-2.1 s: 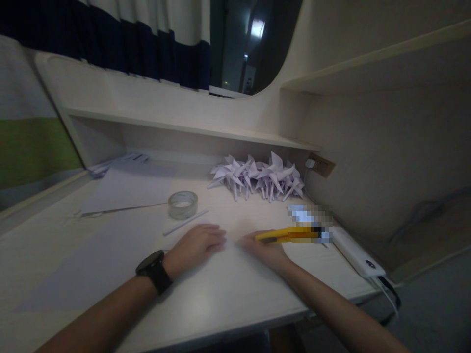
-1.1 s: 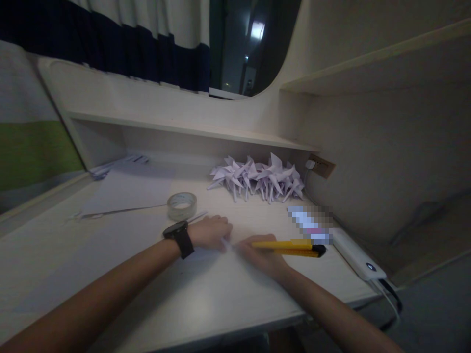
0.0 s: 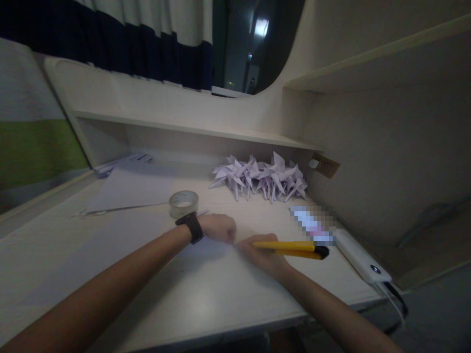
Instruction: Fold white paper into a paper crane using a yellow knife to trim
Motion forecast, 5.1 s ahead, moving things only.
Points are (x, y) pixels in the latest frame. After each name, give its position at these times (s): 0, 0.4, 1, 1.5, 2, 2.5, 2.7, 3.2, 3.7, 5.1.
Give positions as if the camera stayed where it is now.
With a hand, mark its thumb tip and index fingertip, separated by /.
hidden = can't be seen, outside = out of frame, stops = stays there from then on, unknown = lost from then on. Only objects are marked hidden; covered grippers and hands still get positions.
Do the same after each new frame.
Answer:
yellow utility knife: (286, 248) (285, 248) (285, 247) (285, 245) (285, 246) (285, 247) (285, 248) (285, 248) (286, 246) (291, 230)
folded white paper square: (210, 246) (210, 246) (210, 246) (210, 246) (210, 247) (210, 247) (209, 247) (209, 247) (210, 247) (224, 252)
left hand: (230, 242)/(230, 244) (229, 241)/(229, 244) (228, 243)/(228, 243) (227, 244)/(227, 243) (228, 243)/(228, 243) (228, 243)/(228, 243) (227, 242)/(228, 244) (227, 243)/(229, 245) (225, 242)/(228, 244) (215, 247)/(218, 231)
right hand: (242, 244)/(241, 251) (242, 245)/(241, 252) (242, 245)/(241, 250) (241, 243)/(241, 250) (241, 243)/(240, 249) (241, 244)/(240, 251) (241, 244)/(239, 251) (242, 244)/(240, 250) (241, 245)/(240, 250) (252, 228)/(252, 231)

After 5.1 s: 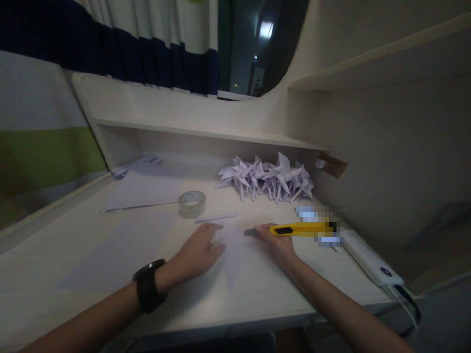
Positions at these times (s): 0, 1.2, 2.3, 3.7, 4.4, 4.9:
yellow utility knife: (296, 229) (292, 230) (291, 241) (290, 241) (291, 244) (292, 247)
folded white paper square: (230, 249) (227, 242) stops
left hand: (222, 244)/(225, 229) (228, 237)/(225, 235) (227, 241)/(234, 233) (227, 241)/(234, 233) (231, 244)/(237, 228) (232, 246)/(237, 232)
right hand: (258, 227)/(258, 229) (249, 235)/(251, 239) (247, 243)/(248, 250) (245, 245)/(246, 249) (246, 245)/(246, 251) (246, 245)/(247, 254)

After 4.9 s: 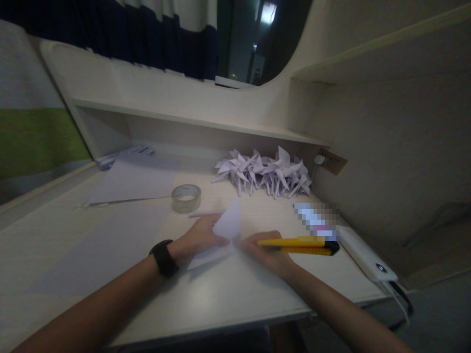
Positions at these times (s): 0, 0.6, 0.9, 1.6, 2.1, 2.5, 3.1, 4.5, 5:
yellow utility knife: (292, 245) (292, 245) (292, 246) (295, 236) (289, 224) (294, 227) (291, 246) (291, 252) (291, 254)
folded white paper square: (222, 237) (222, 237) (222, 237) (223, 234) (225, 237) (217, 244) (216, 248) stops
left hand: (229, 243)/(234, 229) (227, 242)/(233, 228) (228, 241)/(232, 229) (227, 240)/(231, 232) (233, 240)/(236, 230) (230, 237)/(227, 233) (227, 239)/(229, 235) (229, 237)/(224, 242) (229, 238)/(224, 243)
right hand: (244, 243)/(245, 251) (245, 243)/(246, 252) (245, 243)/(245, 251) (247, 237)/(248, 242) (253, 229)/(253, 231) (252, 230)/(252, 232) (244, 238)/(244, 246) (245, 241)/(243, 249) (244, 242)/(243, 251)

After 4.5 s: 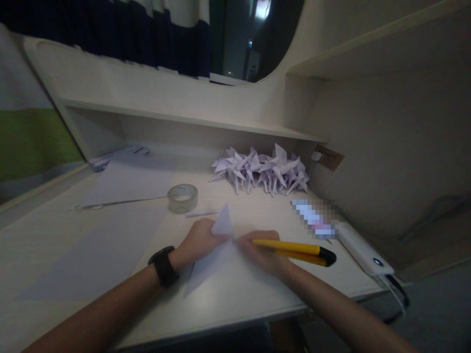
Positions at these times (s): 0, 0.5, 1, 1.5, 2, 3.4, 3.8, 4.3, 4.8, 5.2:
yellow utility knife: (288, 249) (289, 251) (289, 251) (289, 252) (289, 251) (292, 226) (277, 222) (277, 223) (285, 228) (283, 232)
folded white paper square: (215, 247) (214, 248) (213, 247) (212, 247) (213, 247) (211, 256) (202, 270) (200, 260) stops
left hand: (227, 236)/(222, 241) (227, 237)/(221, 242) (227, 236)/(224, 237) (226, 237)/(224, 236) (226, 236)/(221, 239) (226, 246)/(232, 234) (221, 270)/(224, 262) (221, 248)/(224, 246) (224, 250)/(229, 252) (224, 250)/(229, 253)
right hand: (242, 240)/(241, 248) (241, 241)/(241, 250) (242, 241)/(241, 249) (242, 241)/(240, 250) (242, 241)/(242, 252) (251, 228)/(252, 229) (251, 236)/(252, 237) (244, 241)/(247, 241) (243, 238)/(245, 241) (241, 245)/(241, 248)

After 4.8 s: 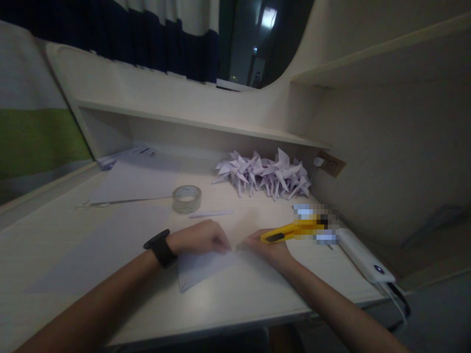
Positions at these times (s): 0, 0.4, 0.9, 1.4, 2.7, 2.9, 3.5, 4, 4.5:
yellow utility knife: (287, 231) (284, 236) (285, 237) (285, 238) (286, 240) (286, 241) (286, 240) (285, 234) (296, 220)
folded white paper square: (200, 258) (199, 259) (199, 260) (197, 260) (198, 269) (198, 269) (197, 267) (197, 266) (207, 253)
left hand: (226, 252)/(231, 254) (226, 252)/(230, 255) (226, 250)/(230, 255) (226, 251)/(229, 257) (226, 252)/(225, 257) (226, 251)/(225, 255) (226, 251)/(225, 256) (225, 251)/(225, 255) (224, 229)/(224, 232)
right hand: (246, 241)/(247, 243) (243, 247)/(242, 250) (243, 249)/(243, 251) (243, 250)/(242, 252) (242, 254)/(244, 261) (243, 254)/(244, 261) (244, 255)/(242, 260) (245, 250)/(244, 251) (260, 223)/(259, 227)

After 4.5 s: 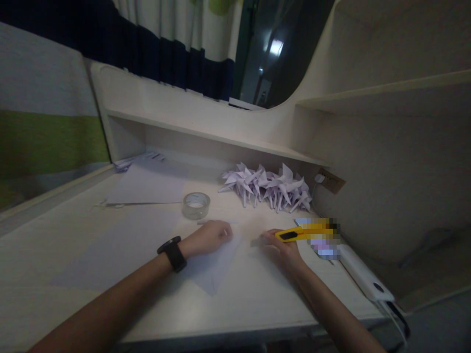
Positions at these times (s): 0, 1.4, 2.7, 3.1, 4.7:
yellow utility knife: (300, 232) (291, 224) (267, 227) (271, 232) hidden
folded white paper square: (213, 260) (204, 259) (236, 221) (238, 220) (224, 230)
left hand: (230, 236)/(230, 240) (217, 256)/(215, 251) (232, 224)/(230, 226) (238, 230)/(231, 232) (223, 215)/(223, 212)
right hand: (266, 233)/(264, 237) (261, 217)/(261, 221) (254, 205)/(247, 215) (253, 211)/(244, 219) unknown

